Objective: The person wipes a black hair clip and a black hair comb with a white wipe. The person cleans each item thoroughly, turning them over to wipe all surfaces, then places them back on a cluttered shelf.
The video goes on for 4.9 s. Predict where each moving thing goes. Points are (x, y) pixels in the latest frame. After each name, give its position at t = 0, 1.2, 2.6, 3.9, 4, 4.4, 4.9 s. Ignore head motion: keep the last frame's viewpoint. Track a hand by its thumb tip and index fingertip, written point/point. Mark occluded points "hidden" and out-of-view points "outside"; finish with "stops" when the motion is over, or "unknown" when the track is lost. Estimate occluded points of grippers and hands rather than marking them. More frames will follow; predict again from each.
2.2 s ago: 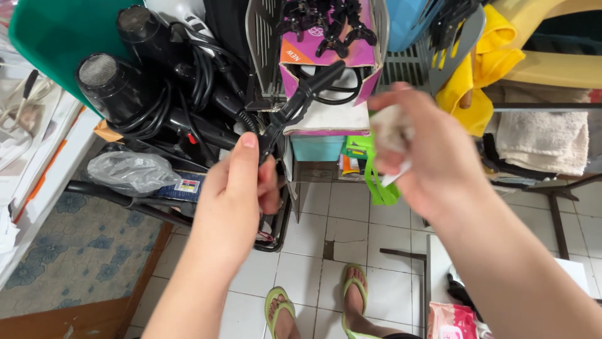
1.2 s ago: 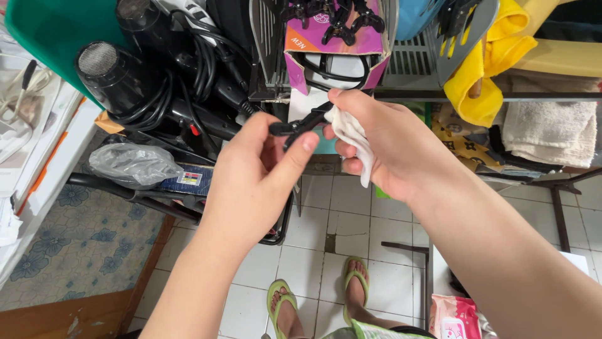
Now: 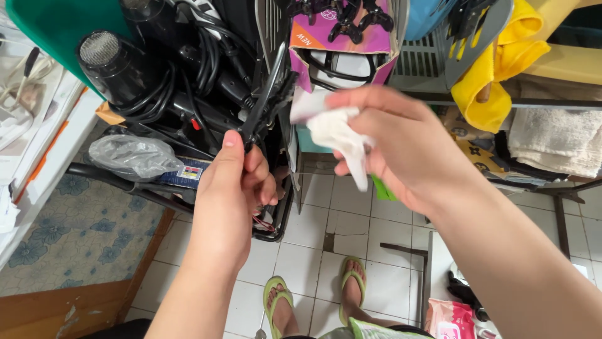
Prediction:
black hair clip: (266, 99) (266, 90) (327, 108) (277, 81) (273, 83) (267, 91) (221, 110)
white wipe: (339, 135) (297, 140) (344, 93) (307, 60) (300, 75) (307, 63) (387, 56)
left hand: (228, 131)/(251, 172) (207, 105)/(236, 162) (264, 112)/(277, 158) (225, 111)/(250, 163) (221, 109)/(249, 161) (217, 107)/(240, 156) (175, 131)/(199, 169)
right hand: (350, 119)/(324, 107) (299, 146)/(284, 137) (340, 70)/(333, 75) (312, 91)/(308, 78) (299, 107)/(293, 94) (298, 72)/(296, 66) (402, 6)/(384, 18)

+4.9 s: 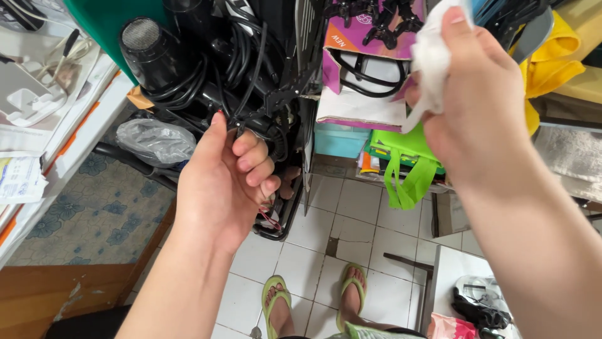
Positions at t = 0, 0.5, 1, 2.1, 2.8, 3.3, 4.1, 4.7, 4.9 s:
black hair clip: (263, 99) (302, 101) (312, 107) (325, 103) (319, 95) (322, 112) (328, 107) (309, 115) (312, 111)
white wipe: (431, 61) (316, 108) (340, 101) (350, 129) (386, 85) (368, 94) (343, 109) (348, 125) (359, 129)
left hand: (216, 115)/(236, 153) (269, 124)/(284, 161) (285, 138)/(300, 174) (299, 128)/(305, 167) (274, 122)/(290, 160) (307, 134)/(300, 169) (304, 139)/(305, 168) (258, 121)/(264, 163) (265, 116)/(267, 162)
right hand: (455, 13)/(433, 24) (313, 113)/(309, 110) (341, 88)/(344, 92) (342, 74)/(338, 106) (405, 61)/(397, 43) (369, 80)/(367, 64) (365, 108)/(341, 65) (342, 121)/(332, 89) (354, 115)/(350, 84)

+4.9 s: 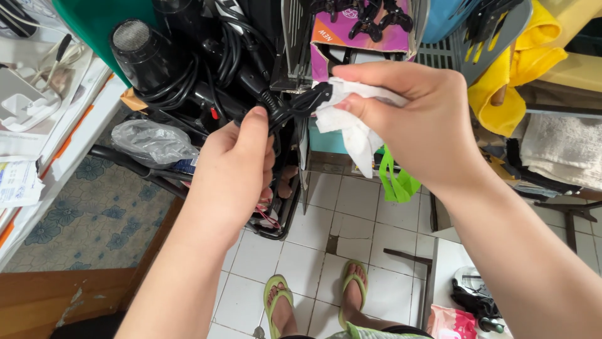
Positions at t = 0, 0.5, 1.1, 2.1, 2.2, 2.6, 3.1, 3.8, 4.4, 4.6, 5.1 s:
black hair clip: (306, 102) (308, 95) (317, 104) (253, 172) (241, 178) (233, 200) (263, 215) (379, 196) (394, 178) (371, 180) (363, 179)
white wipe: (353, 118) (363, 98) (358, 99) (271, 160) (254, 173) (245, 194) (294, 205) (435, 211) (432, 206) (407, 217) (397, 232)
left hand: (260, 109)/(263, 154) (254, 79)/(269, 166) (296, 130)/(292, 177) (254, 184)/(230, 197) (248, 189)/(227, 198) (240, 205)/(221, 211) (268, 225)/(246, 229) (387, 207)/(403, 216) (401, 188)/(406, 187) (377, 190)/(386, 187) (364, 179)/(370, 179)
right hand: (347, 103)/(342, 73) (368, 78)/(361, 55) (352, 85)/(343, 61) (278, 159)/(262, 144) (264, 174)/(243, 158) (254, 199)/(235, 183) (297, 206)/(286, 192) (436, 204)/(434, 191) (434, 213)/(422, 184) (419, 233)/(395, 195) (407, 244)/(386, 215)

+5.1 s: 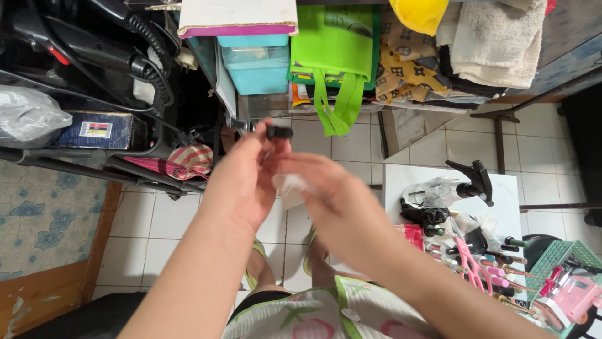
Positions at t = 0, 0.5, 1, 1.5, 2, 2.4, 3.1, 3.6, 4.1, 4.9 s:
black hair clip: (261, 129) (242, 116) (265, 136) (267, 141) (267, 139) (264, 135) (277, 98) (280, 89) (274, 86) (213, 88)
white wipe: (292, 186) (348, 155) (311, 169) (300, 128) (300, 125) (301, 119) (384, 110) (342, 74) (354, 102) (327, 144)
left hand: (260, 130)/(269, 128) (225, 113)/(237, 113) (250, 135)/(263, 139) (273, 132)/(281, 126) (263, 130)/(280, 124) (262, 123)/(291, 115) (249, 95)/(273, 108) (291, 75)/(310, 87) (289, 80)/(299, 97) (247, 82)/(244, 80)
right hand: (305, 198)/(276, 169) (361, 137)/(367, 144) (290, 141)/(285, 127) (295, 115)/(277, 120) (297, 115)/(275, 117) (301, 114)/(275, 114) (394, 78)/(377, 90) (329, 82)/(298, 64) (362, 52)/(332, 65) (315, 81)/(316, 108)

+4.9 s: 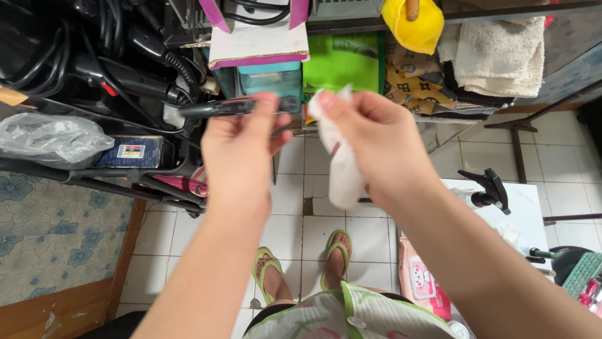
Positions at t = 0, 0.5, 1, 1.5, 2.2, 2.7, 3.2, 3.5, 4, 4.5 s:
black hair clip: (241, 106) (269, 113) (330, 111) (346, 92) (319, 93) (296, 114) (295, 133) (304, 111) (347, 86) (344, 106)
white wipe: (340, 151) (368, 115) (357, 136) (371, 134) (356, 81) (327, 92) (332, 99) (305, 145) (335, 126) (378, 100)
left hand: (270, 100)/(267, 99) (293, 125)/(296, 115) (330, 123)/(371, 159) (320, 113)/(320, 160) (297, 112)/(300, 155) (269, 112)/(280, 162) (274, 128)/(289, 175) (269, 129)/(290, 170) (319, 120)/(320, 152) (342, 130)/(322, 154)
right hand: (328, 96)/(329, 120) (373, 102)/(365, 72) (341, 87)/(325, 101) (360, 68)/(349, 83) (368, 88)/(365, 44) (338, 125)/(309, 81) (336, 133)/(305, 105) (327, 145)/(306, 134) (356, 111)/(339, 89) (400, 76)/(384, 72)

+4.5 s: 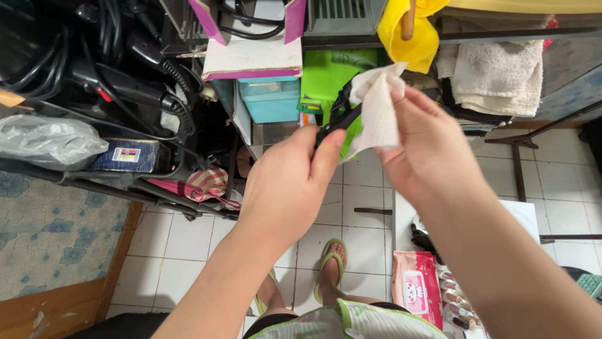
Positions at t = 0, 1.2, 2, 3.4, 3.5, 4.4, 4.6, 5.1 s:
black hair clip: (341, 113) (323, 65) (305, 71) (325, 67) (330, 67) (363, 72) (340, 79) hidden
white wipe: (376, 108) (338, 87) (314, 113) (382, 67) (380, 75) (372, 67) (383, 71) (307, 75)
left hand: (339, 136)/(319, 159) (294, 86)/(300, 143) (277, 88)/(305, 123) (309, 90)/(294, 134) (308, 86)/(300, 139) (320, 81)/(348, 147) (314, 103)/(321, 145) (279, 100)/(292, 119)
right hand: (398, 86)/(383, 81) (337, 113)/(332, 95) (329, 136)/(311, 127) (394, 70)/(397, 57) (397, 62)/(398, 52) (397, 50)/(387, 32) (400, 57)/(407, 36) (307, 154)/(282, 121)

